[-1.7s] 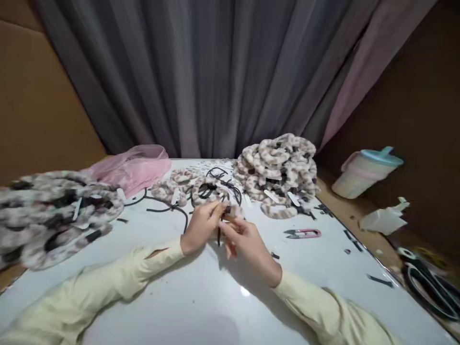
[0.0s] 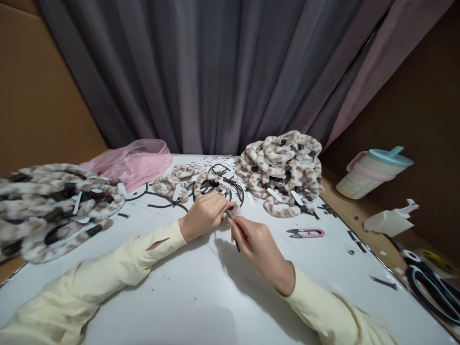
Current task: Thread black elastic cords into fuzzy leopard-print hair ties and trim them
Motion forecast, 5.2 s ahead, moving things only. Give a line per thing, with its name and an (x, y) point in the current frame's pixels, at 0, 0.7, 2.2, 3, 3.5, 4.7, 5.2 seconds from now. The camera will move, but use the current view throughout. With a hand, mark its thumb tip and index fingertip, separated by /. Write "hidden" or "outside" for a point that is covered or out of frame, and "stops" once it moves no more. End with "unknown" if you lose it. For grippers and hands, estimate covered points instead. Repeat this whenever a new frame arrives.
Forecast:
fuzzy leopard-print hair tie: (231, 211) (237, 217) (242, 239) (232, 239) (227, 247) (231, 242) (231, 244)
black elastic cord: (233, 228) (237, 218) (259, 241) (241, 221) (239, 222) stops
left hand: (231, 204)/(224, 214) (237, 211)/(226, 225) (237, 235)/(240, 239) (243, 216)/(232, 224) (242, 218)/(228, 222) (239, 215)/(233, 225) (244, 218)/(231, 230)
right hand: (233, 223)/(231, 237) (243, 211)/(236, 217) (246, 232)/(240, 246) (249, 221)/(240, 219) (246, 223)/(237, 220) (249, 224)/(238, 222) (251, 221)/(240, 217)

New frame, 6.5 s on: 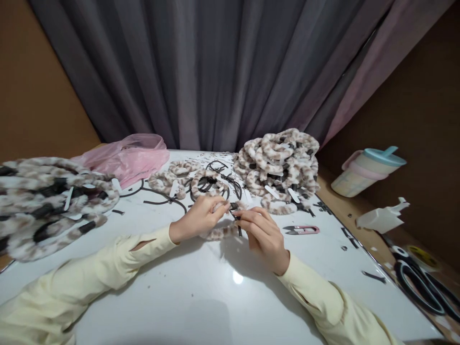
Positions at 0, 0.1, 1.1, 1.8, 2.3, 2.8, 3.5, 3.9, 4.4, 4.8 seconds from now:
fuzzy leopard-print hair tie: (224, 228) (224, 227) (245, 237) (250, 238) (249, 235) (240, 224) (225, 239) (224, 243) (225, 245) (228, 245)
black elastic cord: (236, 218) (237, 216) (246, 233) (247, 232) (246, 228) (243, 218) (241, 222) (236, 219) (239, 219) (242, 222)
left hand: (230, 204)/(222, 216) (230, 205)/(225, 216) (223, 232)/(229, 240) (234, 242)/(244, 237) (234, 234)/(244, 228) (228, 218)/(236, 222) (243, 222)/(220, 224) (238, 211)/(221, 216) (240, 216)/(221, 223) (235, 220)/(231, 231)
right hand: (249, 225)/(234, 228) (250, 222)/(236, 225) (238, 224)/(245, 229) (237, 226)/(246, 224) (242, 226)/(242, 230) (245, 219)/(241, 218) (251, 218)/(237, 218) (245, 224)/(234, 220) (251, 218)/(241, 223) (239, 220)/(238, 214)

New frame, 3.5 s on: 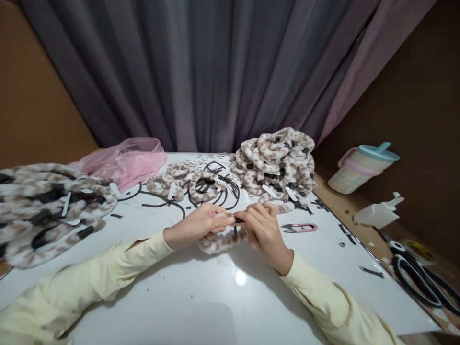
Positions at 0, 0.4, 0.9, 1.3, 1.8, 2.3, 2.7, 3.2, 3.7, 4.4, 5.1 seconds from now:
left hand: (239, 222)/(216, 225) (234, 211)/(218, 217) (236, 216)/(218, 224) (232, 220)/(228, 231) (232, 229)/(236, 226) (227, 167)/(231, 162) (236, 212)/(235, 226) (237, 222)/(238, 233) (236, 227)/(234, 233) (222, 230)/(233, 230) (224, 229)/(231, 229)
right hand: (247, 218)/(234, 218) (242, 223)/(230, 220) (247, 218)/(237, 223) (236, 219)/(235, 214) (242, 223)/(237, 221) (249, 223)/(239, 221) (247, 224)/(236, 220) (240, 227)/(232, 224) (236, 227)/(231, 223) (234, 227)/(234, 222) (231, 229)/(234, 224)

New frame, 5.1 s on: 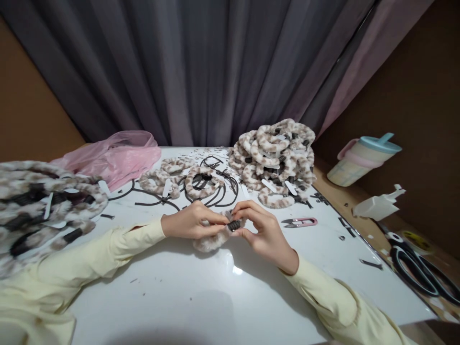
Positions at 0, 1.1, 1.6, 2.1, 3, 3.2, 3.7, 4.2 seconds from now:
fuzzy leopard-print hair tie: (213, 240) (219, 242) (225, 230) (219, 235) (221, 228) (220, 231) (217, 234) (213, 245)
left hand: (224, 227)/(231, 227) (249, 229)/(236, 239) (236, 234)/(234, 245) (233, 227)/(233, 244) (233, 229)/(232, 242) (231, 226)/(226, 243) (230, 224)/(221, 240) (242, 226)/(241, 242)
right hand: (231, 228)/(234, 223) (237, 230)/(236, 233) (240, 230)/(232, 228) (241, 228)/(233, 228) (243, 228)/(229, 227) (242, 231)/(226, 226) (236, 231)/(228, 222) (237, 238)/(240, 213)

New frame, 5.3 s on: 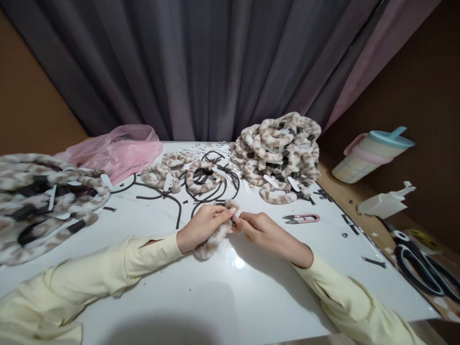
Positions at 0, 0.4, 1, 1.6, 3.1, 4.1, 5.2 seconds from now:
fuzzy leopard-print hair tie: (216, 238) (216, 240) (223, 227) (223, 215) (221, 214) stops
black elastic cord: (234, 223) (236, 217) (237, 210) (231, 221) (234, 227) stops
pink thread snips: (302, 218) (302, 218) (302, 218) (294, 218) (248, 248) (245, 246) (241, 240)
left hand: (239, 210)/(238, 224) (237, 206)/(237, 220) (240, 197)/(238, 217) (236, 211)/(238, 223) (240, 219)/(239, 227) (240, 219)/(239, 225) (242, 214)/(239, 223)
right hand: (235, 217)/(241, 234) (242, 220)/(242, 225) (227, 222)/(240, 245) (288, 222)/(275, 212) (245, 249)/(242, 253) (247, 245)/(242, 250) (242, 236)/(238, 253)

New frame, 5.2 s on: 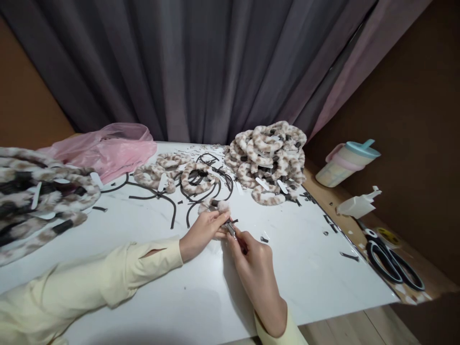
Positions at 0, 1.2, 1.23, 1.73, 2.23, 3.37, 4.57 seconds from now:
pink thread snips: (236, 237) (246, 236) (246, 236) (243, 238) (268, 236) (284, 240) hidden
white glue bottle: (356, 206) (356, 206) (356, 206) (356, 206) (356, 206) hidden (253, 226)
right hand: (236, 233)/(232, 250) (241, 236)/(238, 243) (241, 235)/(238, 242) (242, 241)/(237, 241) (265, 237)/(265, 229) unknown

